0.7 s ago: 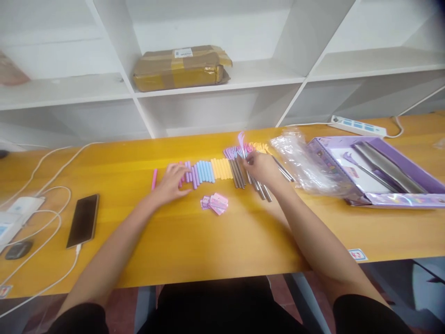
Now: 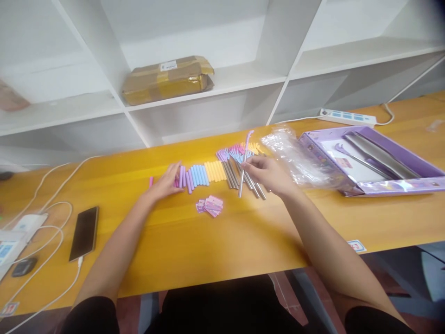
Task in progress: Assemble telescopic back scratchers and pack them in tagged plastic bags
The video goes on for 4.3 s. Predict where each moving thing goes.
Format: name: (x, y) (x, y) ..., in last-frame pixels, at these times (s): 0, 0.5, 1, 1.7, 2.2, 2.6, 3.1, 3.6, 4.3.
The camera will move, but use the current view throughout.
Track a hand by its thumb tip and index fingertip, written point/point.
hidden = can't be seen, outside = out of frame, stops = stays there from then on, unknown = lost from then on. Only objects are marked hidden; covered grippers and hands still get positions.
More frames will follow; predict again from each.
telescopic back scratcher with purple claw: (245, 164) (226, 171) (223, 186) (226, 186) (218, 185) (216, 183) (217, 187) (212, 194) (200, 182)
purple handle sleeve: hidden (186, 197) (198, 210) (195, 208) (191, 203) (189, 198) (190, 200) (192, 204) (180, 190)
left hand: (184, 190)/(182, 162) (188, 202)/(192, 201) (194, 211)/(197, 219) (193, 209)/(200, 211) (190, 205)/(195, 201) (183, 201)/(189, 197) (183, 204)/(189, 200) (184, 207)/(191, 203) (175, 194)/(182, 193)
right hand: (237, 163)/(249, 173) (224, 169)/(229, 179) (223, 178)/(223, 186) (220, 185)/(218, 193) (238, 164)/(237, 169) (236, 169)/(238, 169) (233, 176)/(237, 177) (221, 187)/(224, 188) (215, 184)/(215, 171)

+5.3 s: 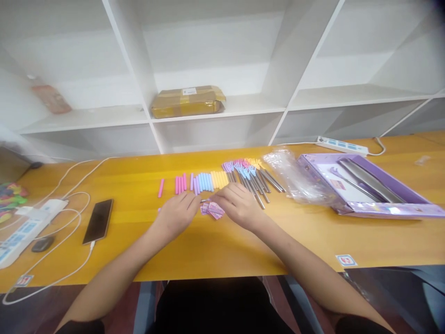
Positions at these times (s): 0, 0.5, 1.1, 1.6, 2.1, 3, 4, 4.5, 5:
telescopic back scratcher with purple claw: (207, 199) (215, 202) (222, 208) (212, 215) (215, 220) (228, 214) (219, 224) (217, 220) (218, 224)
left hand: (198, 203)/(197, 205) (127, 212)/(130, 211) (142, 218)/(144, 216) (194, 217)/(197, 215) (202, 223)/(207, 219) (133, 224)/(145, 220) (202, 225)/(202, 225) (205, 224)/(207, 222) (196, 227)/(204, 223)
right hand: (218, 199)/(211, 199) (297, 188)/(294, 192) (302, 197)/(300, 197) (233, 211)/(222, 208) (225, 218)/(216, 211) (318, 208)/(312, 208) unknown

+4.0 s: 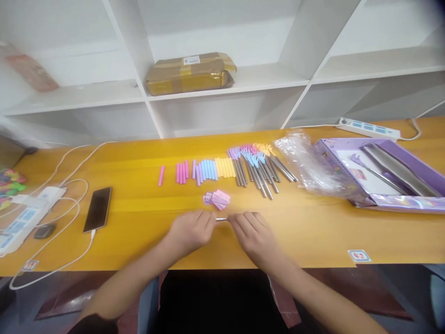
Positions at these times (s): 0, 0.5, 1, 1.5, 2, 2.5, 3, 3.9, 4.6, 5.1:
telescopic back scratcher with purple claw: (222, 219) (220, 215) (220, 219) (235, 224) (232, 223) (222, 222) (224, 219) stops
purple handle sleeve: hidden hidden hidden (143, 231) (140, 227) (204, 225) (209, 223) hidden (210, 224) (206, 222)
left hand: (203, 220)/(203, 219) (206, 218)/(208, 216) (197, 221)/(205, 217) (141, 233)/(145, 229) (140, 230)/(142, 226) (193, 226)/(195, 226) (210, 224)/(209, 225) (208, 224)/(210, 225) (207, 226)/(210, 228) (207, 225)/(211, 220)

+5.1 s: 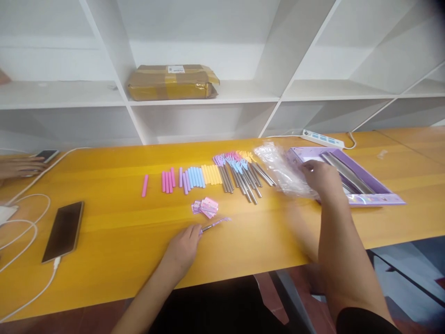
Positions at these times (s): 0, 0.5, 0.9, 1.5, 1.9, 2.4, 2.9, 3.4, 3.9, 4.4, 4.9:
telescopic back scratcher with purple claw: (213, 225) (202, 214) (185, 198) (235, 177) (194, 212) (195, 208) (192, 210) (177, 201) (170, 207) (168, 204) (155, 206)
purple handle sleeve: (196, 232) (190, 229) (186, 227) (222, 195) (217, 200) (212, 206) (208, 212) (197, 206) (197, 212) (192, 209) (179, 216)
clear plastic bag: (300, 176) (243, 203) (174, 195) (173, 201) (155, 195) (156, 195) (161, 200) (154, 195) (152, 202) (149, 198) (151, 203)
left hand: (197, 235)/(201, 229) (206, 246)/(208, 229) (197, 215)/(197, 219) (189, 212)/(190, 217) (171, 200)/(171, 203) (171, 199)/(172, 199) (185, 208)/(184, 206) (172, 199)/(171, 198) (184, 207)/(187, 206) (180, 204)/(183, 204) (195, 222)/(198, 221)
right hand: (299, 167)/(300, 170) (247, 192)/(235, 169) (203, 199)/(199, 197) (230, 181)/(223, 189) (203, 213)/(197, 214) (204, 212)/(198, 207) (202, 214)/(197, 205) (202, 210)/(199, 212) (199, 215)/(197, 218) (204, 213)/(202, 225) (195, 225)/(205, 227)

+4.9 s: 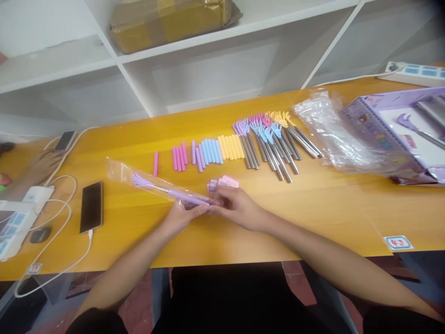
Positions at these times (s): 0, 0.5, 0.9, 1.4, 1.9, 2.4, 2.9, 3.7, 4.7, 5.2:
telescopic back scratcher with purple claw: (161, 188) (155, 181) (162, 172) (176, 173) (180, 176) (175, 179) (177, 180) (182, 186) (186, 182) (191, 204)
purple handle sleeve: (190, 199) (186, 194) (183, 188) (193, 193) (198, 196) (197, 199) (203, 206) (203, 209) (206, 210) (206, 230)
clear plastic bag: (157, 186) (156, 181) (170, 178) (179, 177) (180, 177) (178, 180) (176, 179) (180, 183) (183, 179) (193, 206)
left hand: (208, 206)/(212, 202) (205, 201)/(206, 199) (191, 187)/(190, 188) (203, 197)/(203, 195) (214, 215)/(210, 209) (213, 215)/(211, 206) (214, 219)/(214, 209) (215, 221)/(215, 222) (208, 219)/(211, 212) (177, 172)/(172, 167)
right hand: (208, 208)/(220, 209) (213, 207)/(206, 197) (211, 218)/(202, 192) (213, 214)/(208, 212) (211, 209)/(209, 203) (208, 213)/(220, 217) (211, 208)/(216, 221) (211, 215)/(214, 225) (211, 215)/(213, 225) (218, 193)/(223, 196)

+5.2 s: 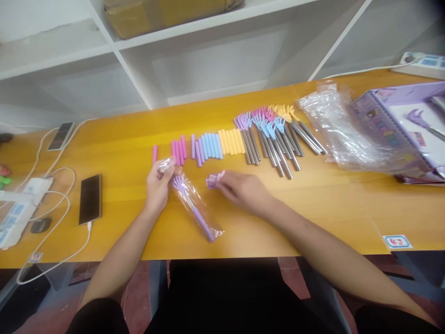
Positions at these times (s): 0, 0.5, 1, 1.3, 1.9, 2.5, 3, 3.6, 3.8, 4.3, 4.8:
telescopic back scratcher with purple claw: (188, 199) (212, 236) stops
purple handle sleeve: (203, 225) (219, 268) stops
clear plastic bag: (191, 201) (212, 236) (216, 237) stops
pink label tag: hidden (225, 177) (209, 180) (208, 179) (206, 188) (206, 192) (206, 195) (205, 194) (204, 195) (204, 196) (208, 198)
left hand: (174, 166)/(170, 161) (200, 184)/(201, 190) (200, 184)/(202, 181) (200, 185)/(202, 183) (198, 184)/(200, 184) (199, 184)/(201, 185) (200, 185)/(201, 186) (198, 182)/(196, 186) (197, 183)/(196, 186) (197, 184)/(196, 187) (201, 187)/(205, 189)
right hand: (216, 189)/(221, 191) (227, 174)/(231, 174) (217, 181)/(215, 178) (217, 181)/(217, 179) (217, 185)/(211, 185) (217, 188)/(207, 188) (218, 192)/(207, 190) (219, 190)/(209, 189) (218, 191)/(209, 190) (217, 195)/(203, 191) (215, 187)/(213, 186)

